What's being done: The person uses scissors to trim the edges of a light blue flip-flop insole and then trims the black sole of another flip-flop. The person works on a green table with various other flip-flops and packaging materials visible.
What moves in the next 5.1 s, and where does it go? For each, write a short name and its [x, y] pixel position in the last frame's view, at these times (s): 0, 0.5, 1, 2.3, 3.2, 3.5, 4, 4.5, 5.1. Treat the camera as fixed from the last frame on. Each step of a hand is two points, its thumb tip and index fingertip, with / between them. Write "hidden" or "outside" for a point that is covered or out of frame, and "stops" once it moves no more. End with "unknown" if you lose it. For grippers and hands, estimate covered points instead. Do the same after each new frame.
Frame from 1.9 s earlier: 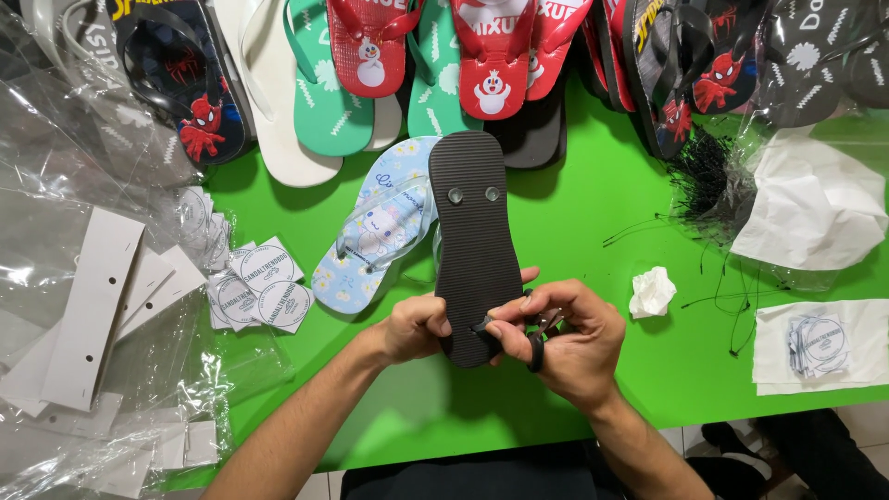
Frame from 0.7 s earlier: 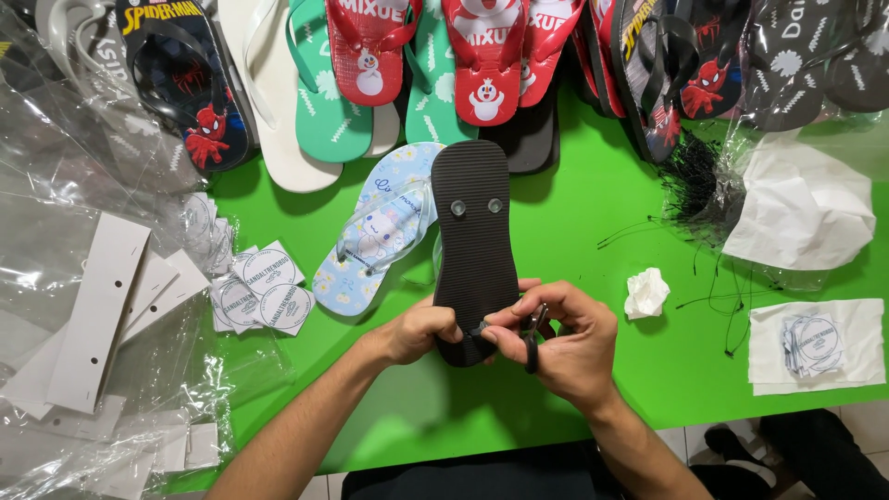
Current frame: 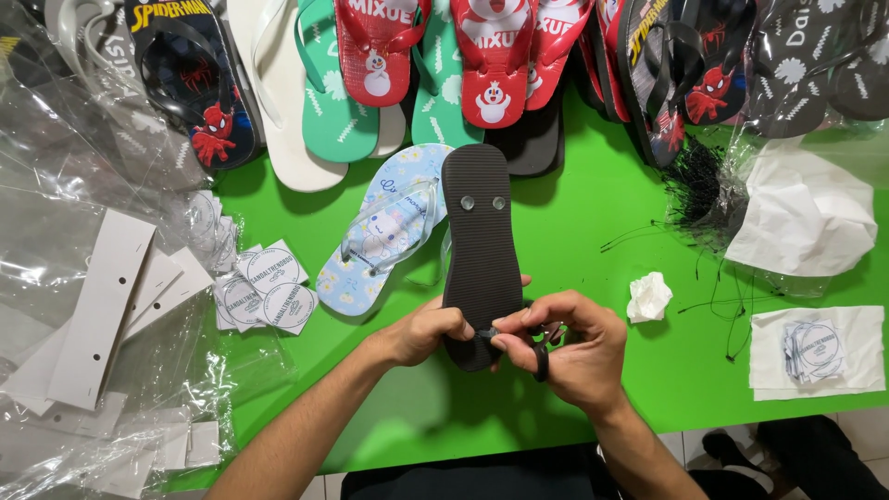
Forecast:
flip-flop with black ribbed sole and clear strap: [482, 257] [480, 257] [476, 254] [500, 276] [486, 257] [465, 233] [479, 216] [461, 217] [457, 216]
black-handled scissors: [546, 340] [547, 329] [544, 329] [575, 311] [635, 256] [573, 295] [540, 299] [542, 299] [516, 336]
left hand: [485, 349]/[487, 353] [483, 350]/[482, 351] [478, 330]/[520, 299] [509, 345]/[498, 349] [402, 260]/[490, 312] [461, 309]/[465, 266] [501, 324]/[495, 285] [461, 299]/[462, 263] [462, 279]/[455, 256]
right hand: [496, 337]/[525, 323] [495, 328]/[526, 309] [497, 328]/[524, 311] [518, 306]/[553, 280] [584, 273]/[610, 237] [526, 313]/[545, 267] [493, 325]/[508, 285] [513, 329]/[517, 300] [520, 359]/[500, 359]

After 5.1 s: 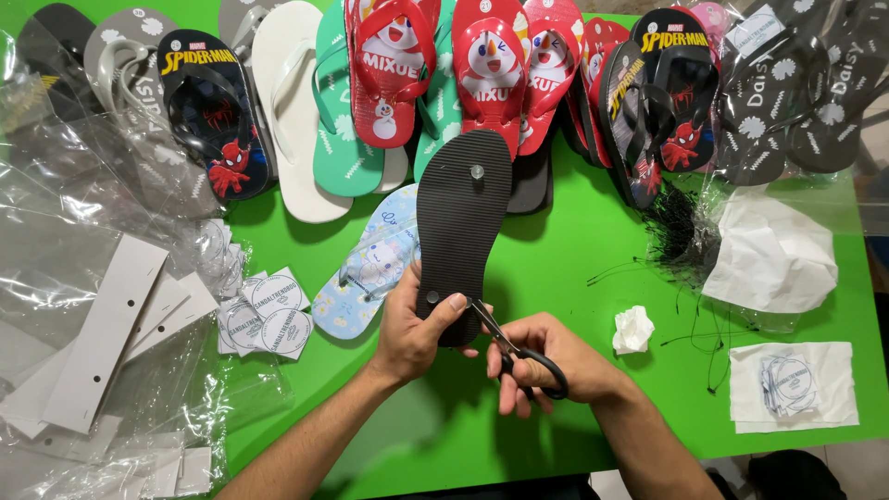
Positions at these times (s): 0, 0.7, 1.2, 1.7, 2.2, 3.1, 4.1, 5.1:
flip-flop with black ribbed sole and clear strap: [458, 237] [472, 247] [486, 262] [494, 268] [511, 290] [483, 256] stops
black-handled scissors: [511, 350] [519, 350] [523, 355] [524, 362] [531, 373] [519, 364] stops
left hand: [462, 296]/[456, 275] [464, 305]/[458, 295] [464, 314]/[458, 300] [463, 318]/[467, 299] [467, 341]/[479, 316] [458, 314]/[449, 297] [459, 319]/[458, 298] [456, 316]/[447, 300]
right hand: [515, 370]/[495, 374] [521, 356]/[502, 377] [521, 368]/[514, 386] [534, 383]/[521, 390] [545, 389]/[538, 406] [527, 383]/[511, 391] [528, 388]/[517, 393] [518, 374]/[504, 385]

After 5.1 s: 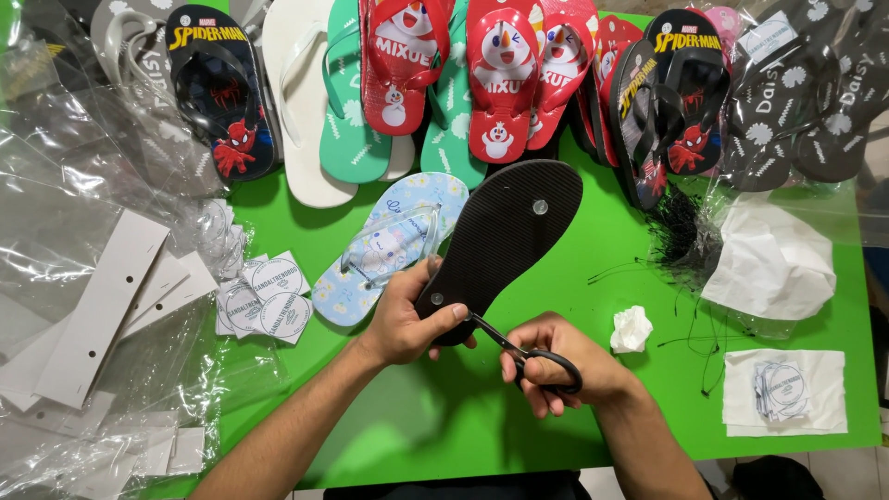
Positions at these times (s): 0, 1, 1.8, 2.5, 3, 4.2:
flip-flop with black ribbed sole and clear strap: [495, 254] [499, 245] [488, 233] [487, 231] [492, 234] [527, 265]
black-handled scissors: [521, 354] [525, 351] [519, 341] [534, 345] [530, 339] [543, 354]
left hand: [466, 307]/[456, 291] [470, 300]/[462, 280] [477, 299]/[471, 278] [477, 290]/[472, 272] [474, 291]/[475, 278] [488, 316]/[495, 305]
right hand: [526, 368]/[509, 378] [529, 373]/[511, 373] [499, 367]/[504, 346] [521, 369]/[513, 362] [523, 343]/[515, 360] [555, 380]/[544, 380]

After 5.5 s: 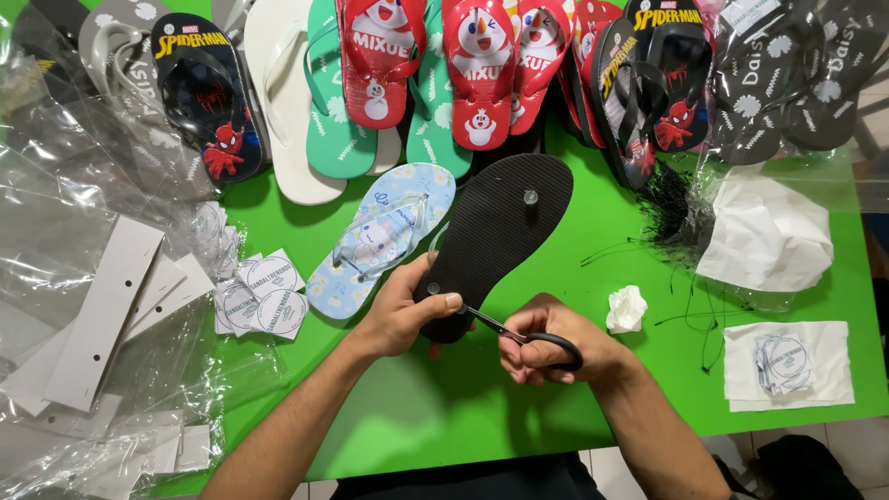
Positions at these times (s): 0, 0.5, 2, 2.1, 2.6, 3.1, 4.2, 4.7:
flip-flop with black ribbed sole and clear strap: [489, 247] [489, 238] [491, 241] [490, 239] [466, 222] [458, 219] [466, 226] [484, 240]
left hand: [464, 295]/[470, 284] [466, 290]/[472, 278] [469, 300]/[475, 278] [466, 297]/[472, 276] [458, 283]/[459, 271] [457, 280]/[460, 264] [458, 286]/[459, 274] [464, 294]/[469, 281]
right hand: [516, 358]/[517, 364] [523, 355]/[519, 361] [531, 359]/[527, 365] [528, 355]/[525, 361] [512, 347]/[512, 355] [507, 348]/[512, 350] [515, 344]/[513, 353] [534, 348]/[528, 362]

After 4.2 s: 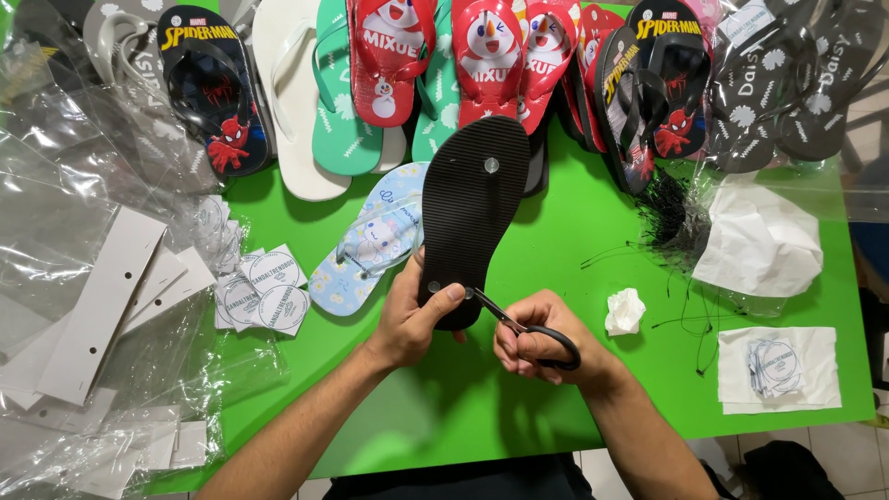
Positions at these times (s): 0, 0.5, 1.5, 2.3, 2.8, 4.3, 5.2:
flip-flop with black ribbed sole and clear strap: [468, 225] [486, 238] stops
right hand: [515, 342]/[512, 352] [533, 346]/[526, 361] [520, 343]/[514, 356] [523, 357]/[518, 364] [507, 349]/[507, 358] [520, 355]/[514, 361] [518, 360]/[509, 362]

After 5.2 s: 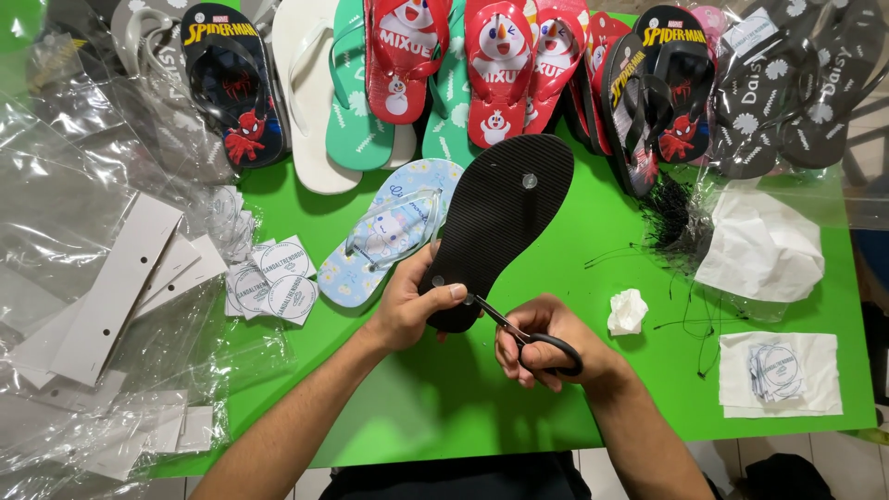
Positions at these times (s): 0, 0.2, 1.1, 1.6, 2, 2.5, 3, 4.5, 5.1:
right hand: [520, 357]/[512, 360] [522, 353]/[511, 359] [524, 368]/[514, 364] [538, 349]/[524, 358] [540, 348]/[528, 359] [538, 344]/[529, 356] [524, 344]/[526, 359] [520, 352]/[524, 356] [509, 376]/[520, 368]

